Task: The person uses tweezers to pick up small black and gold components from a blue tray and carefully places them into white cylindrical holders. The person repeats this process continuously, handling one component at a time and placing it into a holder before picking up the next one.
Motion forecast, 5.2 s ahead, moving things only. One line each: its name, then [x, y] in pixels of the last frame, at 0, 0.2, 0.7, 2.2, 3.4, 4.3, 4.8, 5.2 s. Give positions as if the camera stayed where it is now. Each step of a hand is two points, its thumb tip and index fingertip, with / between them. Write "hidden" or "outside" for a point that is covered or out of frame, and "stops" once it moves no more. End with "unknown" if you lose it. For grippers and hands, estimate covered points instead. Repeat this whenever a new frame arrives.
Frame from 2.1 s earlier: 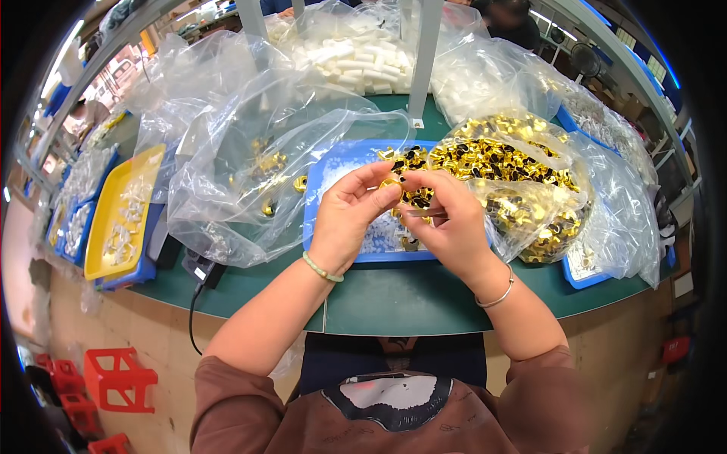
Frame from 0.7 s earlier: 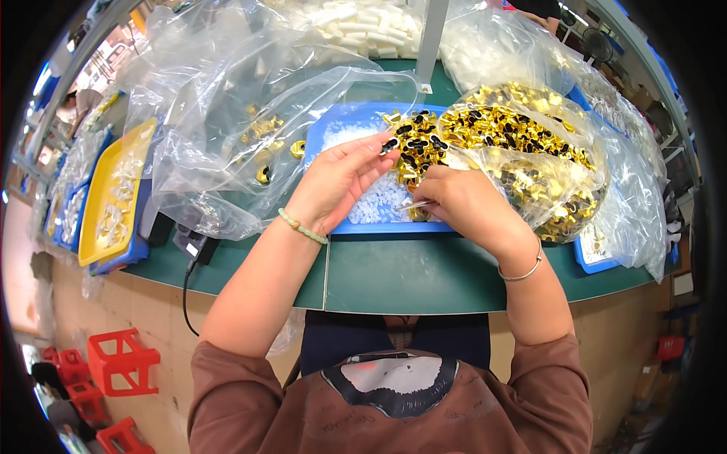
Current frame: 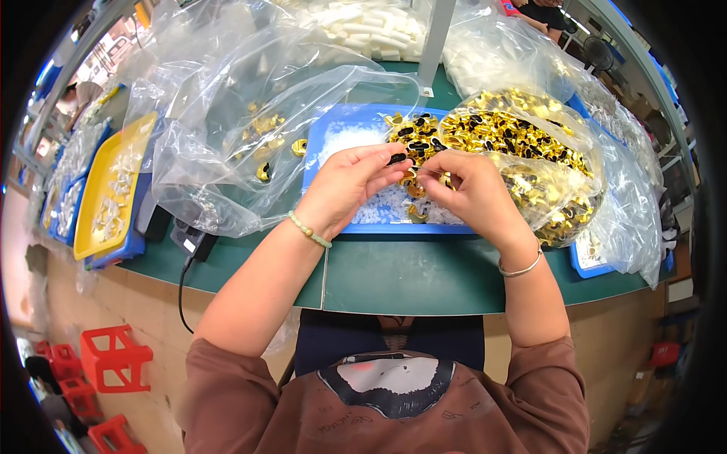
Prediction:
metal tweezers: [423, 189] [425, 183] [430, 167] [439, 162] [425, 155] [442, 151] [470, 145] [451, 154]
small curved black and gold component: [398, 158] [406, 160] [412, 167] [410, 162] [410, 163] [412, 160] [399, 151] [398, 151]
left hand: [390, 156]/[401, 149] [395, 157]/[408, 151] [404, 164]/[415, 161] [401, 165]/[416, 152] [406, 166]/[417, 150] [403, 164]/[412, 150] [390, 152]/[399, 145] [391, 153]/[397, 143]
right hand: [428, 185]/[427, 177] [431, 168]/[429, 161] [422, 170]/[420, 159] [423, 168]/[424, 158] [420, 166]/[429, 161] [431, 156]/[433, 150] [470, 133]/[452, 138] [426, 157]/[425, 144]

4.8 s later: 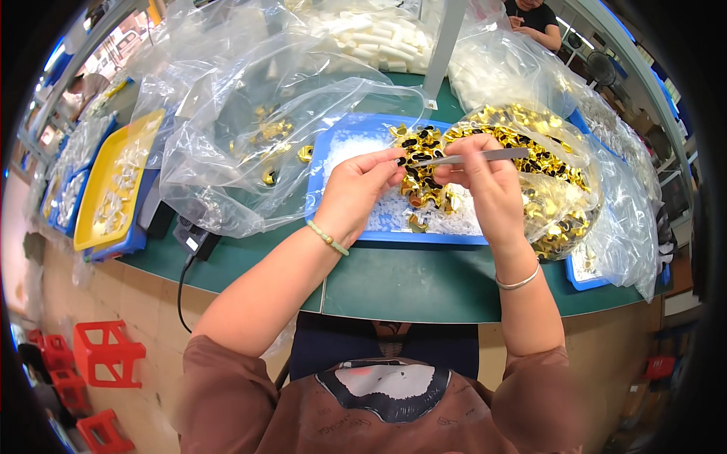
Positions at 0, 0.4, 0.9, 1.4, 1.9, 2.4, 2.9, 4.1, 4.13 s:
metal tweezers: [471, 158] [453, 166] [449, 165] [451, 164] [450, 167] [441, 178] stops
small curved black and gold component: [402, 161] [401, 161] [403, 163] [401, 164] [402, 164] [402, 167] [404, 169] [403, 176] [402, 175]
right hand: [471, 146]/[454, 151] [429, 168]/[428, 156] [429, 167]/[427, 156] [431, 163]/[430, 157] [429, 169]/[430, 160] [419, 176]/[420, 167] [421, 178]/[420, 169] [422, 184]/[424, 173] [421, 184]/[424, 172]

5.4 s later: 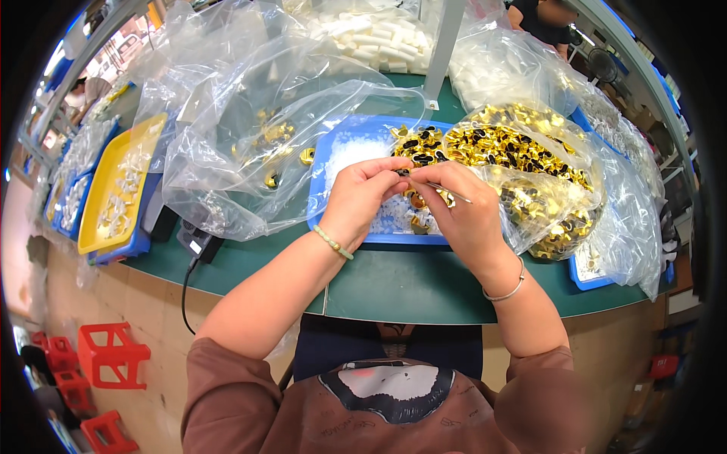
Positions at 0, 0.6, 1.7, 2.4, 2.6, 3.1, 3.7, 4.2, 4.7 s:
metal tweezers: [441, 187] [441, 192] [484, 161] [475, 165] [465, 167] [409, 203] [431, 193] [418, 204] [416, 206]
small curved black and gold component: [403, 173] [409, 173] [273, 158] stops
small curved black and gold component: [420, 225] [420, 225] [420, 225] [428, 219] [428, 199] [402, 174] [413, 175] [399, 156] [399, 154]
left hand: [399, 174]/[408, 162] [401, 171]/[411, 166] [279, 164]/[282, 143] [420, 222]/[420, 212] [417, 199]/[420, 191] [396, 167]/[402, 161] [407, 169]/[410, 160] [402, 163]/[405, 146] [386, 149]/[395, 144]
right hand: [422, 187]/[423, 178] [425, 186]/[424, 177] [456, 151]/[461, 146] [464, 162]/[459, 145] [455, 166]/[452, 148] [421, 211]/[422, 200] [440, 201]/[440, 192] [429, 209]/[429, 203] [423, 212]/[428, 205]

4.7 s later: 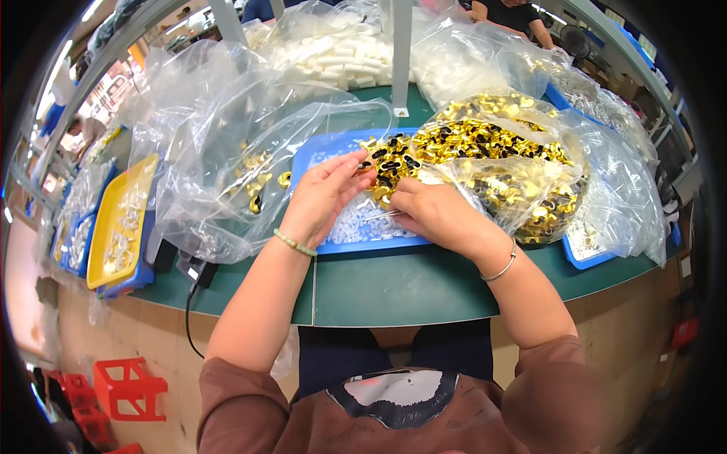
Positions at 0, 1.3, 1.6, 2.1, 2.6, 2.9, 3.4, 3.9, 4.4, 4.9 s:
metal tweezers: [393, 212] [431, 165] [422, 170] [414, 169] [407, 172] [406, 170] [401, 176] stops
small curved black and gold component: [367, 165] [381, 179] [392, 175] [397, 185] [395, 185] [396, 183] [392, 187] stops
left hand: [355, 162]/[365, 157] [382, 190]/[391, 165] [380, 180]/[393, 163] [391, 185]/[407, 170] [392, 188]/[406, 175] [391, 188]/[405, 175] [393, 191]/[405, 179] [387, 191]/[400, 183] [382, 185]/[399, 175] [385, 185]/[403, 176]
right hand: [400, 217]/[404, 210] [418, 174]/[423, 160] [409, 180]/[414, 167] [409, 182]/[412, 173] [409, 186]/[413, 176] [409, 186]/[413, 178] [403, 190]/[406, 182] [399, 191]/[403, 182] [404, 187]/[406, 176] [402, 189]/[399, 180]

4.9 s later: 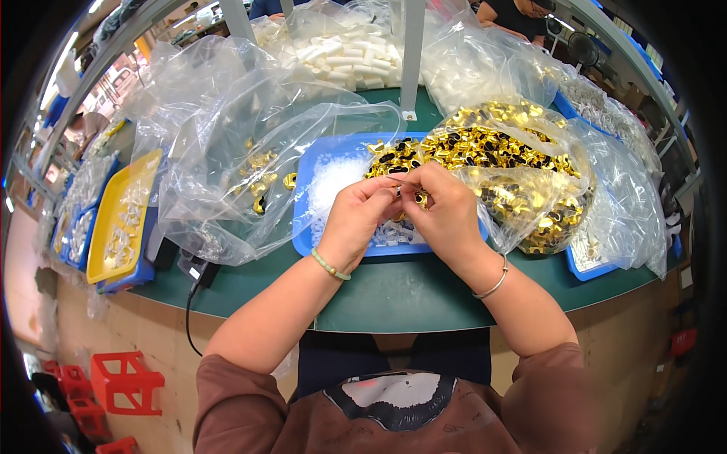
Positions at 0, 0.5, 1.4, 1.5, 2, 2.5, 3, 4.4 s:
metal tweezers: [406, 182] [408, 183] [456, 171] [454, 169] [444, 176] [445, 174] [447, 176] [440, 193]
right hand: [408, 194]/[406, 185] [407, 198]/[409, 185] [434, 169]/[431, 169] [433, 170]/[430, 168] [423, 177]/[421, 176] [426, 174]/[426, 170] [423, 178]/[424, 174] [413, 195]/[417, 184]

